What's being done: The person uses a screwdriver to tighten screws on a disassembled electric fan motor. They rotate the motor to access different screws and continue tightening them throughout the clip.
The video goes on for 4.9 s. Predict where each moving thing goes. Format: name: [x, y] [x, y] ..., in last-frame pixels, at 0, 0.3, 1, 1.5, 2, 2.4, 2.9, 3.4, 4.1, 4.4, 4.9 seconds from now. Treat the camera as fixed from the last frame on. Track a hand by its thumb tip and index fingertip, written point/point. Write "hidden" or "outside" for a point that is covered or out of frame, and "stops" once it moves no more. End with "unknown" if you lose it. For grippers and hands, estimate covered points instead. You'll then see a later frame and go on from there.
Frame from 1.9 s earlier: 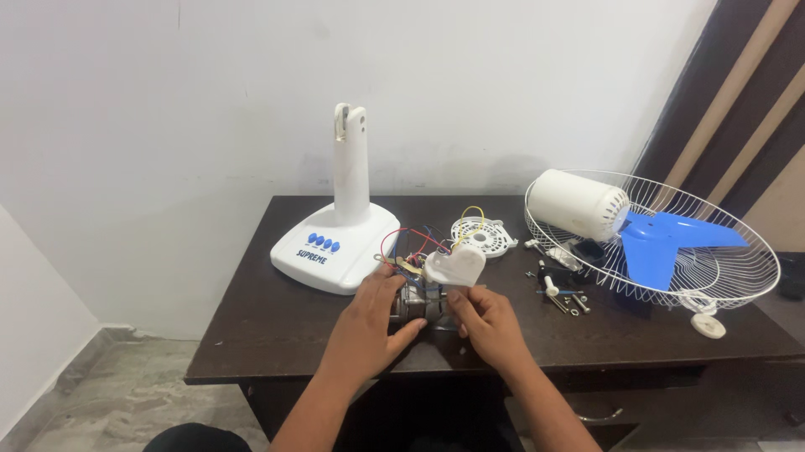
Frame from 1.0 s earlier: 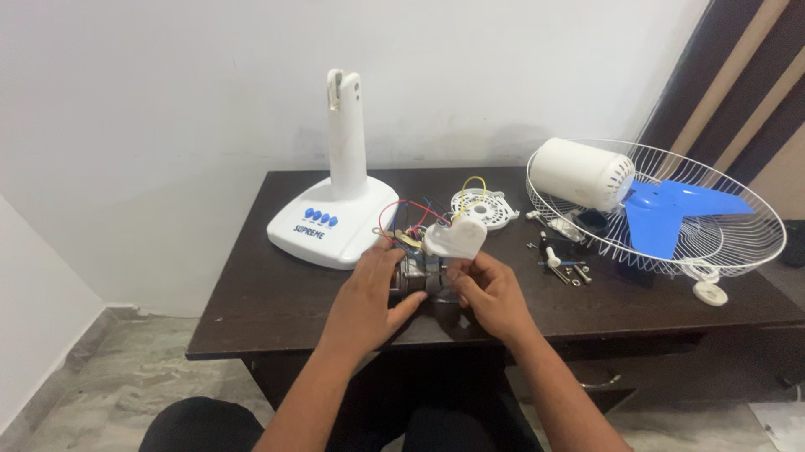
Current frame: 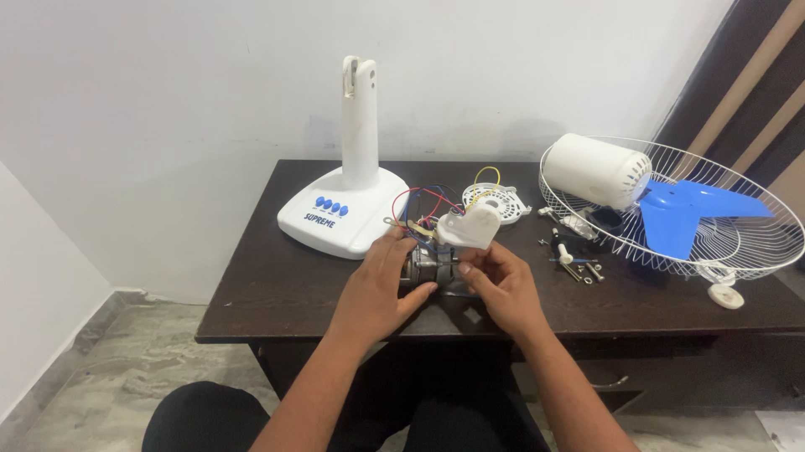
long metal motor screw: [455, 261] [457, 259] [456, 261] [457, 260] [460, 258] [458, 259] [458, 260] [457, 258] [458, 258] [464, 256] [575, 256]
right hand: [464, 264]/[462, 261] [464, 265]/[463, 266] [466, 263]/[462, 270] [465, 263]/[462, 270] [469, 257]/[464, 268] [466, 265]/[465, 266] [465, 266]/[467, 268] [467, 261]/[465, 268] [466, 259]/[464, 267] [478, 261]/[478, 263] [544, 267]/[546, 261]

